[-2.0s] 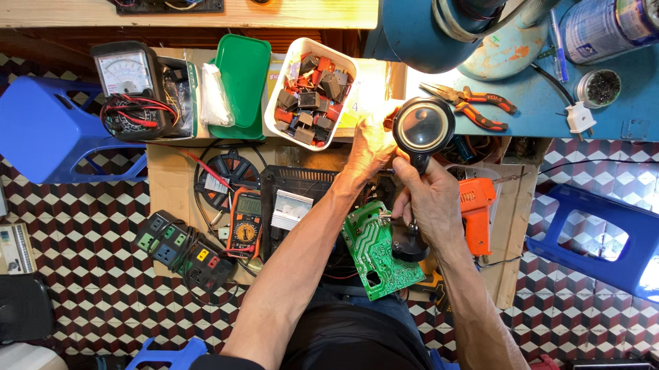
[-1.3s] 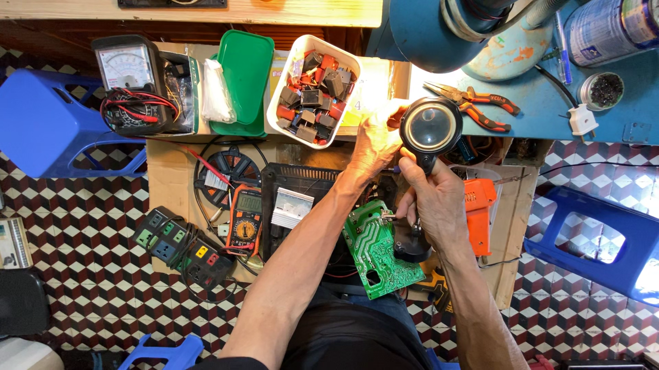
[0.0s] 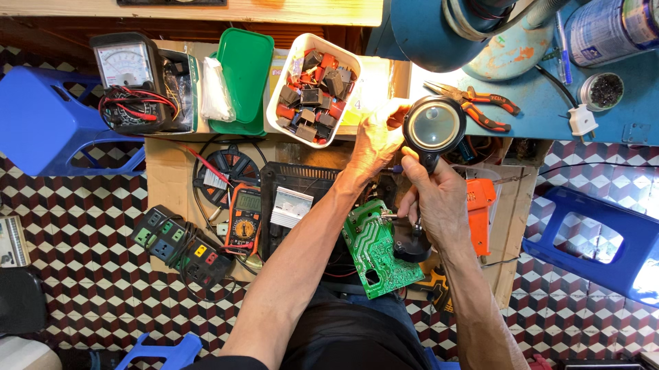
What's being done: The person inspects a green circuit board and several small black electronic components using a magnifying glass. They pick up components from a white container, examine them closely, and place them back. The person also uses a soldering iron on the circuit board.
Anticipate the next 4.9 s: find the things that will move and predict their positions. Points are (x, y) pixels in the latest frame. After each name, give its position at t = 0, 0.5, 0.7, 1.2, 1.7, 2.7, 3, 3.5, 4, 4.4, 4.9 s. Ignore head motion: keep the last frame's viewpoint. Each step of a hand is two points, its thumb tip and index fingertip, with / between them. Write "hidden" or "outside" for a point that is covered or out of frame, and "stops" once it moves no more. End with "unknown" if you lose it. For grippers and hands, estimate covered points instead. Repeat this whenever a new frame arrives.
black magnifying glass with stand: (433, 126) (426, 126) (424, 125) stops
right hand: (409, 161)/(401, 160) (403, 161)/(397, 166) (400, 159)/(395, 166) (398, 160)/(393, 165) (397, 160)/(392, 166) (396, 163)/(392, 171) (394, 167)/(389, 170) (394, 166)/(390, 167) (394, 166)/(390, 170) (394, 168)/(390, 169) (397, 163)/(391, 166)

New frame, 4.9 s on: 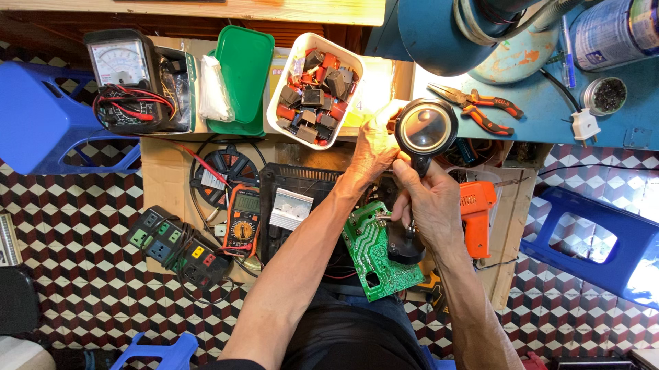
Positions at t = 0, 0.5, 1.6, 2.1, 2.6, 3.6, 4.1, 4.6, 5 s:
black magnifying glass with stand: (425, 128) (482, 158) (433, 163) (443, 152) (464, 119) (422, 118) (432, 120) stops
small black box capacitor: (416, 120) (458, 89) (465, 80) stops
small black box capacitor: hidden hidden hidden (349, 83) (422, 101) (416, 125) (424, 129) stops
left hand: (422, 128)/(417, 109) (447, 95)/(440, 85) (340, 105)/(332, 71) (348, 97)/(339, 75) (422, 114)/(417, 87) (412, 125)/(411, 119) (415, 129)/(408, 123) (421, 126)/(415, 119) (425, 125)/(422, 104)
right hand: (401, 164)/(394, 168) (452, 187)/(439, 179) (424, 193)/(421, 210) (430, 184)/(421, 206) (440, 146)/(423, 149) (408, 152)/(398, 162) (416, 152)/(404, 165) (413, 154)/(403, 160) (413, 153)/(403, 159)

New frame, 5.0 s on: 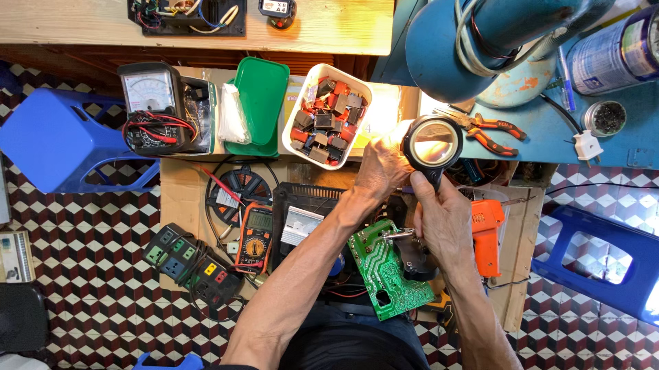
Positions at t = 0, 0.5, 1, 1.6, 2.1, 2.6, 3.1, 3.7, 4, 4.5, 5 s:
black magnifying glass with stand: (432, 144) (428, 145) (426, 146) (433, 147) (433, 145) (422, 151) (422, 153) (433, 149) (449, 147) (430, 138) (428, 139)
small black box capacitor: (430, 149) (427, 150) (425, 150) (342, 138) (325, 94) stops
small box capacitor: hidden hidden hidden hidden hidden hidden hidden (360, 128) (399, 123) (417, 126) (418, 129)
left hand: (428, 147)/(424, 128) (424, 146)/(419, 128) (424, 147)/(420, 128) (350, 150)/(339, 133) (323, 106)/(316, 83) (342, 128)/(332, 108) (336, 125)/(328, 107) (361, 126)/(368, 110) (385, 130)/(390, 111) (398, 133)/(404, 116) (399, 135)/(408, 122)
right hand: (416, 174)/(408, 180) (412, 177)/(404, 181) (410, 178)/(402, 180) (416, 178)/(407, 179) (417, 176)/(408, 178) (408, 181)/(400, 183) (409, 183)/(399, 188) (419, 180)/(407, 187) (432, 175)/(415, 180) (416, 168)/(409, 172) (411, 174)/(407, 176)

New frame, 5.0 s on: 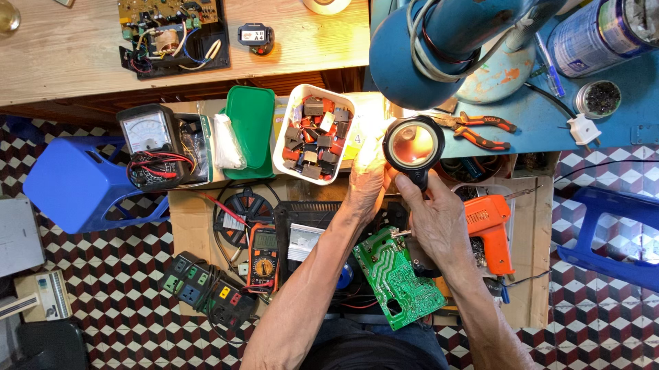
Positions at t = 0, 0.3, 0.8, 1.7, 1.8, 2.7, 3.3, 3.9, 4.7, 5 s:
black magnifying glass with stand: (414, 144) (415, 145) (413, 145) (410, 148) (411, 149) (410, 149) (409, 151) (403, 150) (398, 150) (396, 149)
left hand: (388, 142)/(397, 127) (389, 144)/(397, 135) (386, 143)/(396, 126) (388, 144)/(397, 127) (388, 145)/(397, 127) (392, 147)/(397, 128) (386, 146)/(396, 127) (382, 143)/(395, 121) (396, 128)/(405, 112) (397, 128)/(406, 114)
right hand: (400, 181)/(399, 183) (401, 181)/(399, 182) (398, 181)/(398, 182) (397, 184)/(398, 180) (397, 184)/(398, 180) (396, 184)/(396, 183) (396, 185)/(398, 191) (390, 187)/(391, 188) (385, 184)/(387, 190) (385, 184)/(386, 192)

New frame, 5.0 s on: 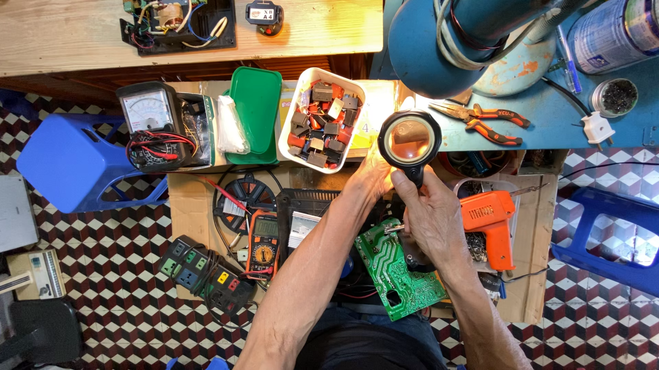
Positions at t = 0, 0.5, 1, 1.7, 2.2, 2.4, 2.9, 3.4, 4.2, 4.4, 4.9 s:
black magnifying glass with stand: (409, 140) (408, 141) (411, 141) (414, 140) (414, 140) (414, 140) (415, 141) (417, 142) (464, 180) (462, 184) (450, 180)
small box capacitor: (409, 132) (408, 131) (407, 130) (409, 130) (410, 129) (410, 129) (411, 129) (408, 122) (310, 114) hidden hidden
left hand: (410, 119)/(418, 104) (412, 120)/(419, 106) (415, 120)/(421, 106) (418, 120)/(424, 107) (420, 121)/(425, 108) (420, 121)/(425, 108) (421, 122)/(426, 109) (420, 127)/(423, 114) (320, 116)/(310, 107) (336, 123)/(320, 108) (343, 130)/(325, 109)
right hand: (395, 176)/(395, 184) (396, 177)/(397, 189) (397, 178)/(397, 186) (398, 178)/(397, 186) (399, 178)/(397, 183) (398, 177)/(396, 181) (399, 179)/(397, 185) (403, 178)/(401, 184) (444, 211)/(436, 210) (443, 214)/(434, 210) (433, 212)/(424, 208)

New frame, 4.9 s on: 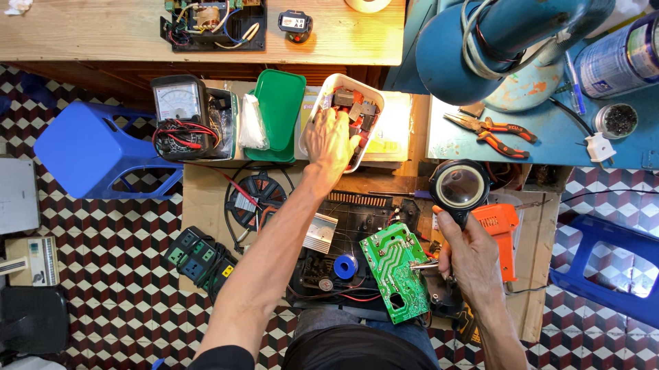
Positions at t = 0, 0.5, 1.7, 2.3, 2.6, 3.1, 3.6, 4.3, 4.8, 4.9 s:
black magnifying glass with stand: (459, 187) (452, 187) (428, 137) (431, 135) (433, 137) stops
left hand: (356, 139)/(342, 118) (358, 140)/(345, 124) (432, 142)/(424, 122) (433, 145)/(421, 125) (429, 150)/(404, 118) (424, 148)/(408, 121) (431, 147)/(415, 126) (428, 142)/(425, 138) (403, 132)/(422, 139) (412, 132)/(422, 138)
right hand: (442, 215)/(432, 213) (438, 217)/(428, 215) (418, 162)/(411, 175) (421, 161)/(415, 175) (423, 163)/(419, 179) (424, 166)/(419, 177) (424, 166)/(420, 181) (421, 169)/(416, 178) (421, 167)/(417, 170) (420, 168)/(418, 167)

